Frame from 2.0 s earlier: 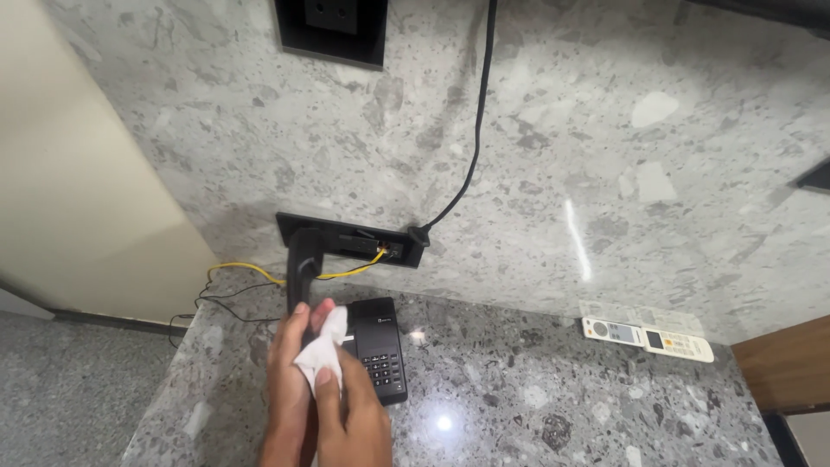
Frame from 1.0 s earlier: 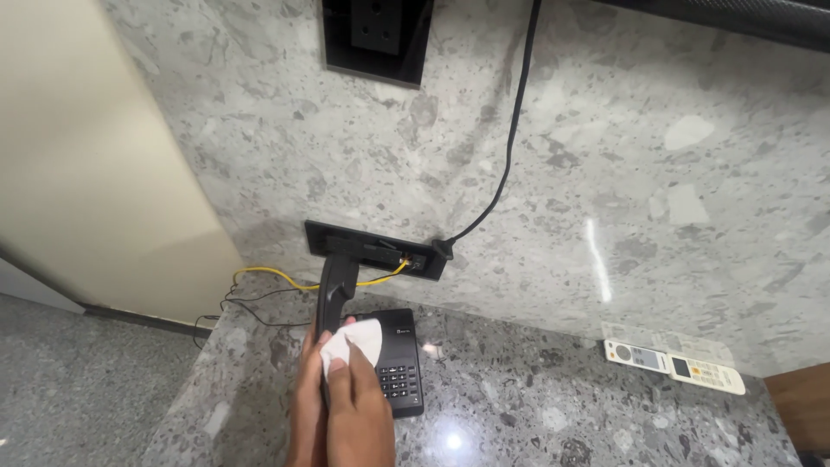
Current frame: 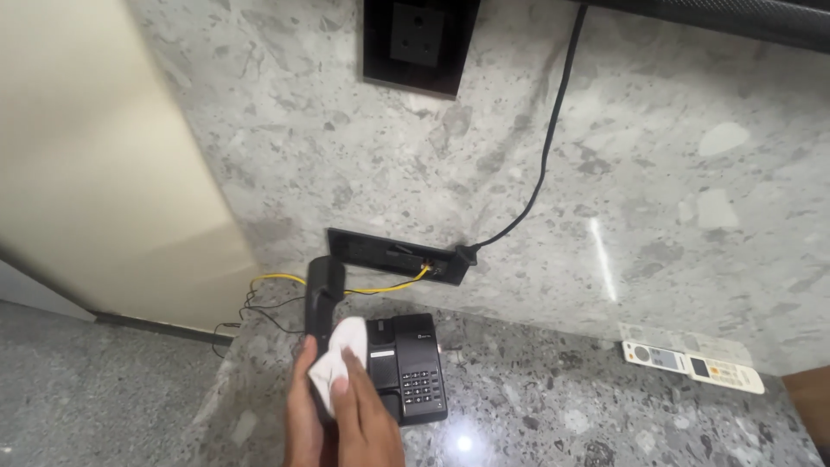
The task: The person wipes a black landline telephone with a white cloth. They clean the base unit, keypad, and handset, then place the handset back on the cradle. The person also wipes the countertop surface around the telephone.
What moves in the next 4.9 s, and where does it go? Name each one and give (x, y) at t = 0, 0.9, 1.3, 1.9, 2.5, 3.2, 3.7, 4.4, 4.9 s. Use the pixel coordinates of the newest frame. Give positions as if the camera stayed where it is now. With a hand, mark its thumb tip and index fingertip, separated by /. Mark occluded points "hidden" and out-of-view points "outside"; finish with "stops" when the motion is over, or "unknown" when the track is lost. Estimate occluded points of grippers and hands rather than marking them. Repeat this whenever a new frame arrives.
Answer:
black telephone handset: (319, 337) (314, 316) (338, 259) (338, 274) (366, 271) hidden hidden (360, 342) (368, 344)
white cloth: (337, 357) (333, 339) (330, 320) (339, 341) (354, 336) (420, 270) (392, 287) (404, 314) (400, 295)
left hand: (308, 348)/(343, 340) (299, 318)/(346, 327) (314, 348)/(340, 336) (320, 349)/(346, 326) (328, 356)/(362, 328) (363, 353)/(391, 327) (360, 340)/(380, 319) (339, 326)/(353, 301) (347, 335)/(359, 306)
right hand: (340, 380)/(345, 344) (332, 379)/(338, 350) (309, 368)/(317, 334) (312, 396)/(324, 358) (326, 389)/(335, 349) (374, 302)/(402, 255) (388, 307)/(423, 272) (428, 312)/(422, 274) (415, 303)/(426, 283)

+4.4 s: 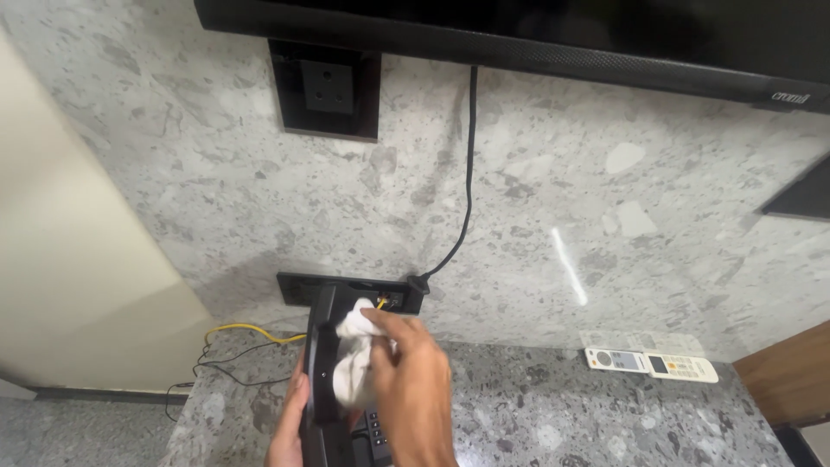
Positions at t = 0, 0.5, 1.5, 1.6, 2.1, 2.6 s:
black telephone handset: (320, 383) (329, 384) (327, 372) (326, 374) (329, 364) (323, 363)
white cloth: (355, 350) (350, 332) (360, 323) (359, 322) (362, 314) (359, 298)
left hand: (296, 370)/(312, 342) (305, 378)/(319, 346) (306, 376)/(321, 336) (307, 376)/(319, 342) (314, 372)/(326, 340) (300, 376)/(316, 340)
right hand: (378, 346)/(370, 309) (365, 339)/(375, 317) (369, 307)/(378, 307) (371, 308)/(378, 305) (346, 320)/(372, 295) (362, 320)/(364, 285)

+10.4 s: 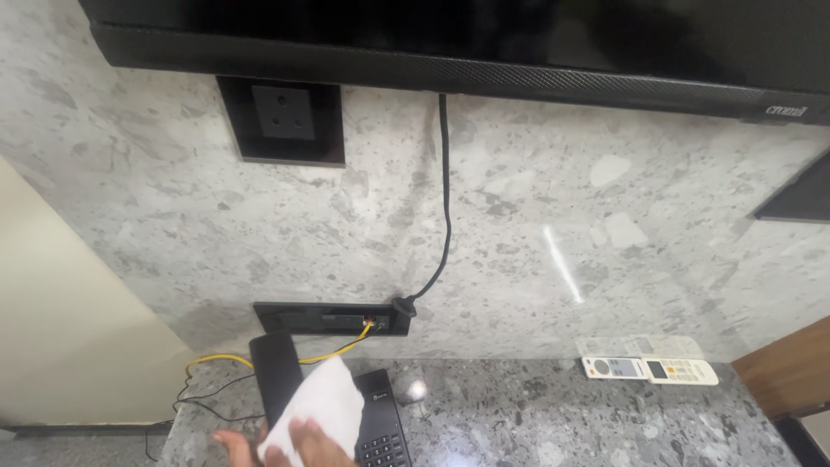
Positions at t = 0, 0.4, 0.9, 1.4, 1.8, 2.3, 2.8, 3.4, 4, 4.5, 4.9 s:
black telephone handset: hidden hidden (297, 406) (326, 388) (315, 392) (327, 400) (337, 365) (354, 439) outside outside outside
white cloth: (322, 409) (323, 395) (356, 416) (377, 403) (372, 412) (387, 421) (380, 372) (389, 357) outside (334, 428) (317, 435)
right hand: (235, 438)/(279, 432) (284, 443)/(294, 419) (337, 466)/(323, 425) outside/(350, 418) outside/(345, 432) outside/(364, 429) (370, 418)/(348, 379) (391, 419)/(356, 363) outside (329, 452)/(313, 432) (320, 447)/(314, 427)

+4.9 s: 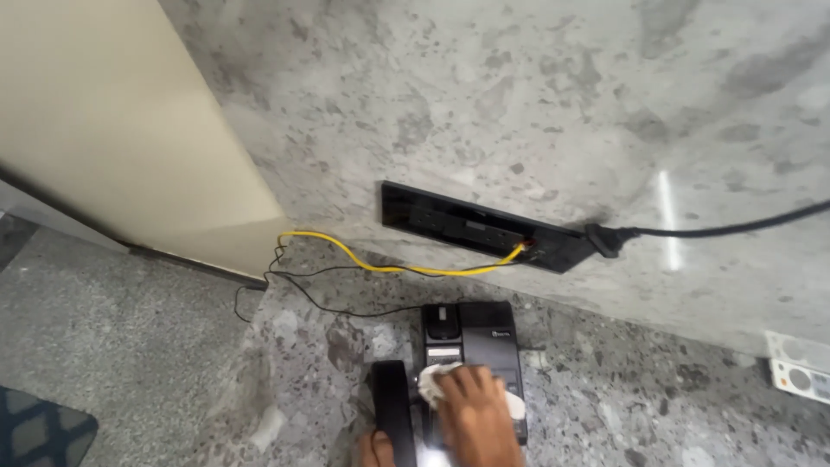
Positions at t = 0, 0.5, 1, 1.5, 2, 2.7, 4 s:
black telephone handset: (395, 426) (411, 415) (392, 417) (400, 410) (407, 410) (416, 406) (416, 407)
white cloth: (444, 384) (457, 393) (453, 397) (452, 370) (462, 368) (473, 371) (468, 375)
right hand: (446, 398)/(441, 373) (457, 413)/(449, 387) (441, 413)/(432, 394) (446, 393)/(438, 373) (447, 388)/(440, 366) (460, 396)/(459, 359) (462, 397)/(447, 371)

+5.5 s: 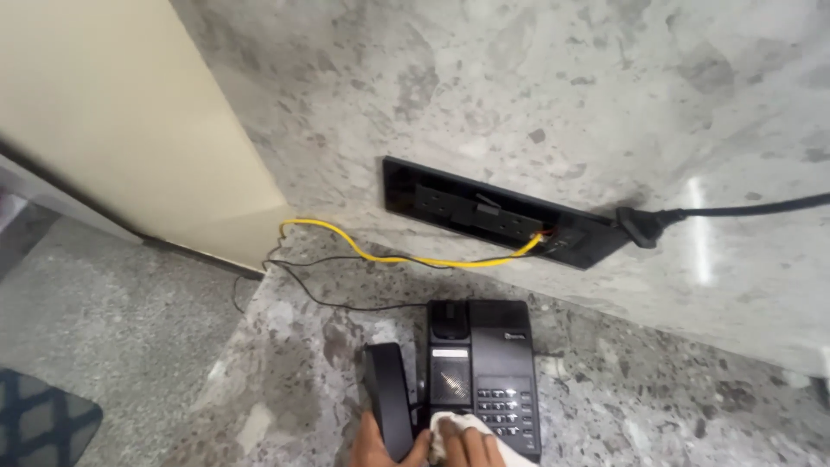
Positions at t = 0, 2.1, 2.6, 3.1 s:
white cloth: (467, 431) hidden hidden (491, 426)

